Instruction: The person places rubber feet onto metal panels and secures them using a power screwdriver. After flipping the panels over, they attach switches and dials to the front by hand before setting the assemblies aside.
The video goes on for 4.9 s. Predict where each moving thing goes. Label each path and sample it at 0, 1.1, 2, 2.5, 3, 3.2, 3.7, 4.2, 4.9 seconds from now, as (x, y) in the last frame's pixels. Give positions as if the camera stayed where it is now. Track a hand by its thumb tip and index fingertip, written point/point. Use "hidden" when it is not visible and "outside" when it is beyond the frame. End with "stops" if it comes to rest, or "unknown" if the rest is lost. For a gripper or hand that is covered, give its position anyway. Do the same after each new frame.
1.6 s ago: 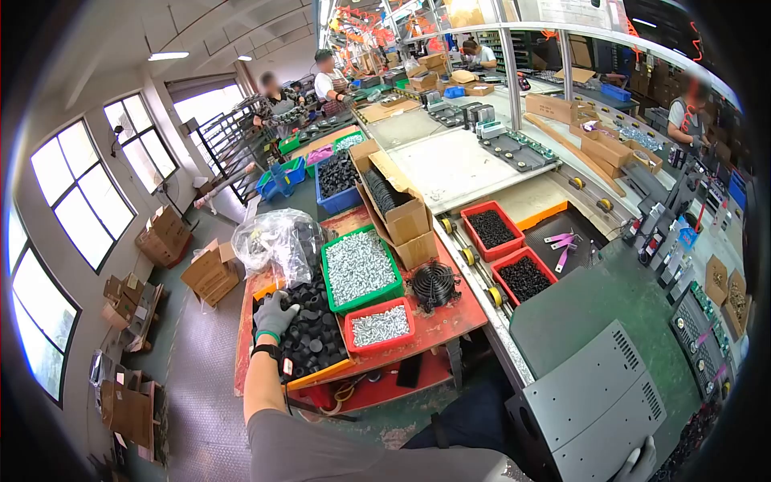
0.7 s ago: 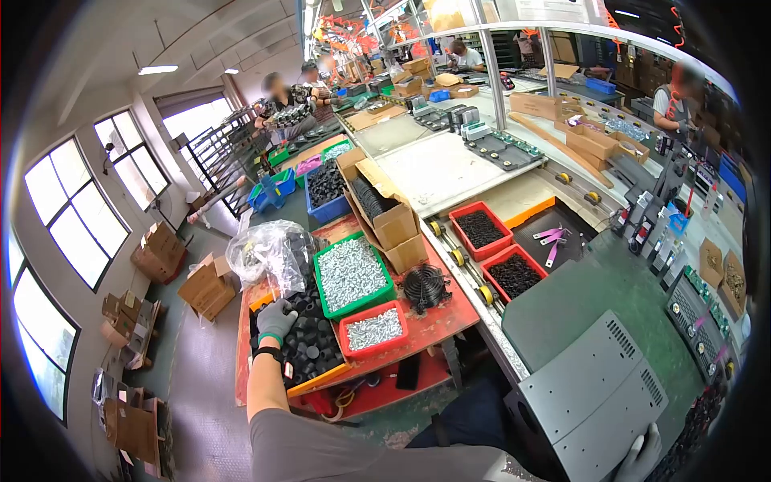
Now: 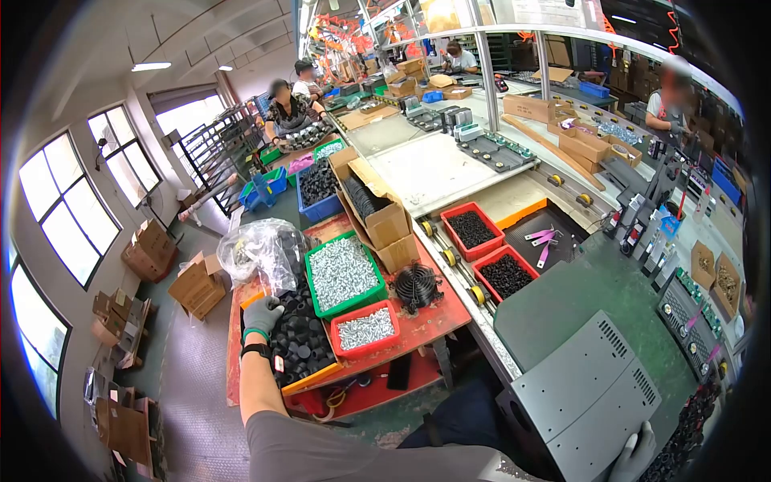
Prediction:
black rubber foot: hidden hidden (635, 398) (647, 392) (649, 396) (645, 364) hidden hidden (620, 369)
black rubber foot: hidden hidden hidden (610, 375) (610, 375) (610, 375) (614, 372) (617, 369) (600, 358)
left hand: (282, 309)/(276, 303) (477, 272)/(481, 266) (609, 407)/(631, 381) (605, 353)/(618, 339) (642, 398)/(653, 395) (641, 377)/(647, 369) (619, 375)/(629, 367) (616, 372)/(631, 358) (433, 282)/(436, 271)

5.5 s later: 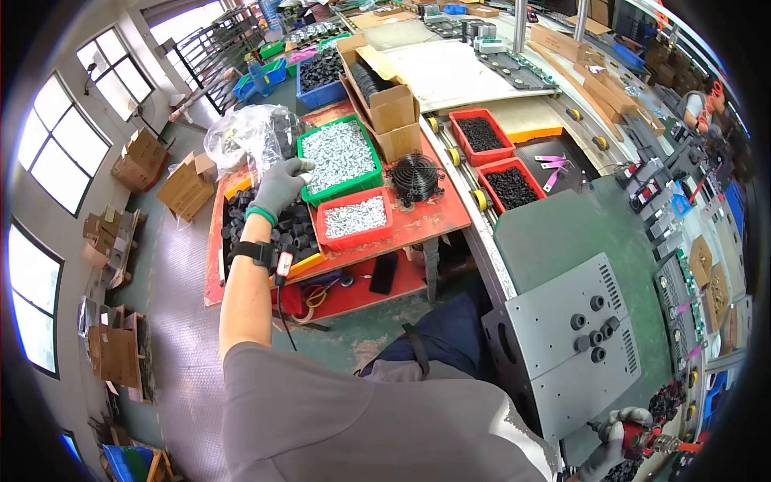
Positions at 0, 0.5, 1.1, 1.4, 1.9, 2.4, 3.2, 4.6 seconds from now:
red pneumatic screwdriver: (634, 439) (633, 439) (626, 447) (613, 452) (638, 459) (633, 445) stops
handful of silver screws: hidden hidden hidden hidden hidden hidden (332, 149) (311, 137)
left hand: (307, 178)/(309, 168) (284, 216)/(281, 202) (281, 194)/(280, 183) (273, 187)/(273, 179) (549, 353)/(557, 348) (385, 166)/(383, 152) (342, 145)/(331, 147) (306, 123)/(310, 121)
right hand: (615, 424)/(638, 413) (620, 426)/(637, 415) (610, 427)/(627, 421) (600, 433)/(615, 429) (623, 438)/(638, 431) (615, 430)/(634, 418) stops

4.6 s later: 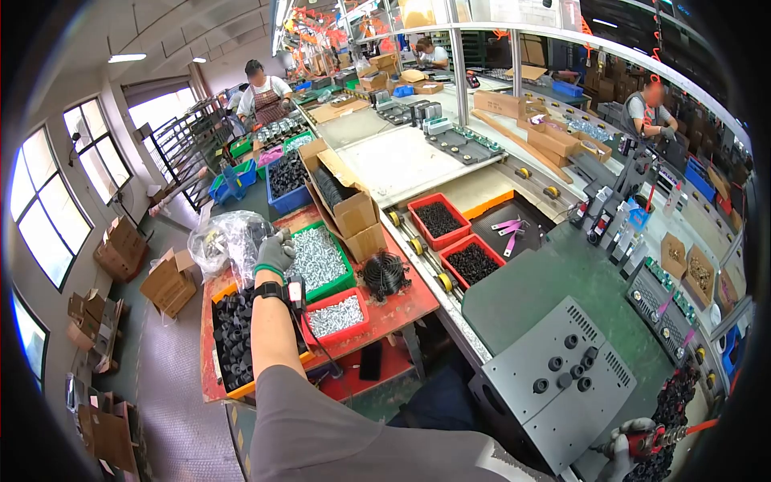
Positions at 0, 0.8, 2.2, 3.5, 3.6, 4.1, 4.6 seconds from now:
red pneumatic screwdriver: (641, 442) hidden (662, 468) (616, 480) (615, 474) (615, 468) (654, 481)
black rubber foot: (584, 384) (584, 384) (584, 384) (563, 463) (562, 472) (562, 463) (562, 462)
handful of silver screws: (287, 245) (585, 357) (577, 359) hidden hidden hidden hidden
left hand: (280, 232)/(284, 230) (600, 348)/(593, 362) (581, 360)/(579, 365) (555, 476)/(562, 461) (548, 476)/(561, 461) (547, 470)/(557, 462) (592, 437)/(583, 448)
right hand: (620, 436)/(636, 422) (663, 449)/(682, 424) (639, 460)/(661, 440) (588, 470)/(604, 459) (589, 462)/(603, 459) (587, 468)/(601, 456) (635, 481)/(654, 460)

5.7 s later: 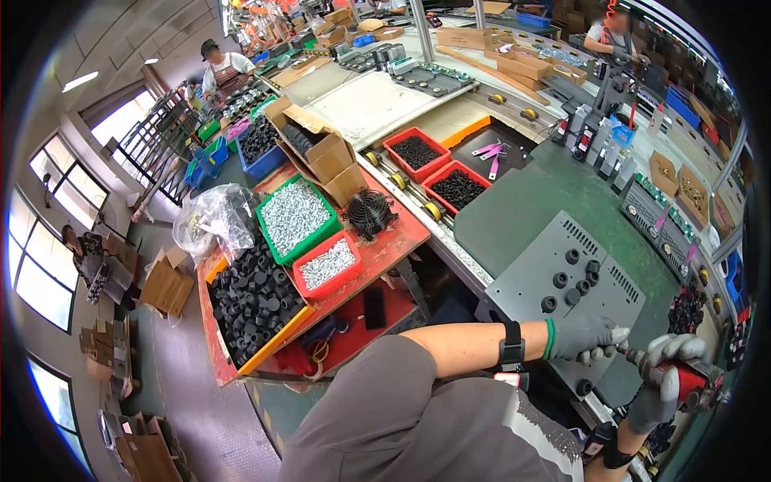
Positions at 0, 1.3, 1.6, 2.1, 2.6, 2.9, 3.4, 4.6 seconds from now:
red pneumatic screwdriver: (687, 381) (684, 374) (693, 379) (666, 367) (634, 353) (618, 346) (607, 332) (649, 343)
black rubber foot: (572, 296) (572, 296) (573, 295) (573, 294) (547, 346) (543, 350) (550, 350) hidden
left hand: (628, 329)/(620, 349) (632, 317)/(624, 345) (579, 296)/(590, 294) (575, 306)/(576, 288) (551, 356)/(548, 340) (553, 356)/(548, 344) (542, 362)/(553, 338) (586, 309)/(575, 337)
right hand: (668, 373)/(683, 349) (663, 371)/(680, 346) (678, 380)/(702, 347) (632, 360)/(643, 345) (596, 352)/(609, 334) (579, 345)/(591, 326) (574, 339)/(585, 323) (620, 343)/(632, 316)

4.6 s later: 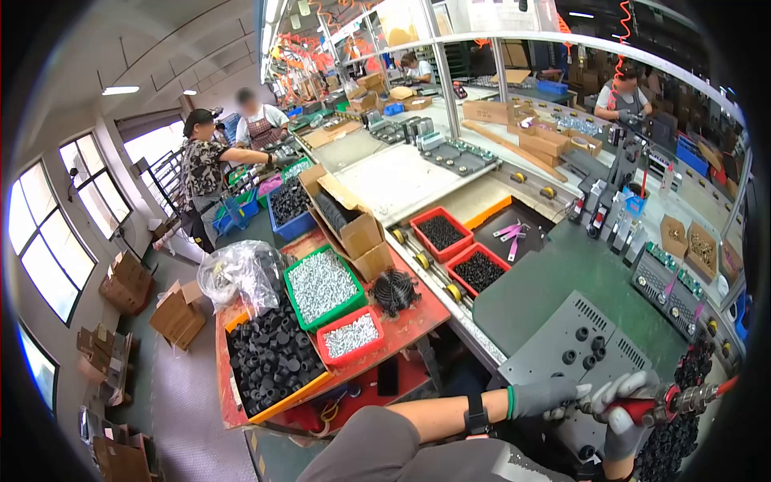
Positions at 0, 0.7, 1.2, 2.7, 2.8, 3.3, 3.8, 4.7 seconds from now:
red pneumatic screwdriver: (641, 410) (654, 403) (650, 404) (653, 405) (653, 405) (657, 407) (660, 409) (643, 396)
left hand: (591, 382)/(579, 407) (589, 388)/(590, 405) (592, 387)/(590, 407) (590, 387)/(589, 403) (592, 387)/(590, 402) (597, 385)/(592, 404) (586, 393)/(589, 402) (572, 364)/(570, 341)
right hand: (613, 412)/(628, 388) (628, 400)/(642, 379) (627, 405)/(639, 381) (632, 404)/(645, 380) (632, 405)/(646, 380) (639, 406)/(651, 381) (631, 409)/(646, 387) (607, 396)/(622, 378)

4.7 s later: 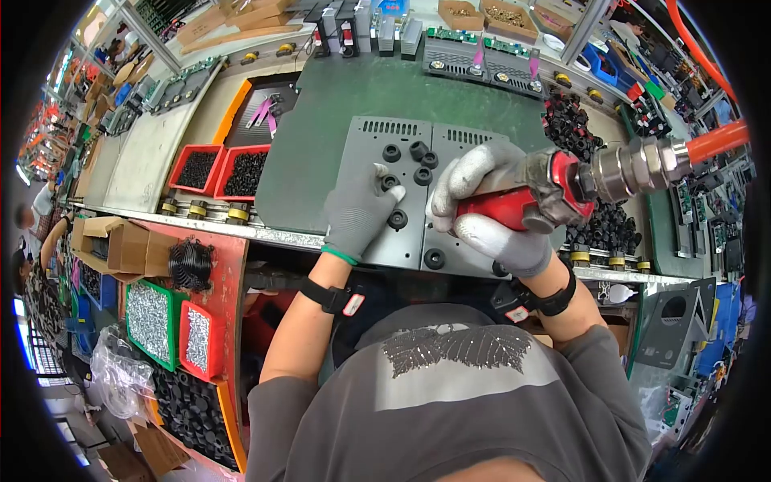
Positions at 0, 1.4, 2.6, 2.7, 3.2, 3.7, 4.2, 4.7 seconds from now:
red pneumatic screwdriver: (524, 200) (425, 224) (544, 213) (550, 211) (561, 188) (566, 183) (573, 170) (548, 170)
black rubber foot: (396, 219) (410, 263) stops
left hand: (400, 194)/(378, 172) (403, 276)/(393, 253) (419, 211)/(445, 219) (415, 207)/(440, 215) (440, 219)/(442, 226) (432, 195)/(440, 218) (423, 188)/(435, 201) (421, 176)/(428, 196)
right hand: (457, 230)/(463, 192) (390, 259)/(388, 230) (488, 242)/(497, 176) (500, 238)/(507, 171) (497, 216)/(500, 184) (502, 209)/(508, 166) (507, 195)/(515, 146) (476, 191)/(490, 153)

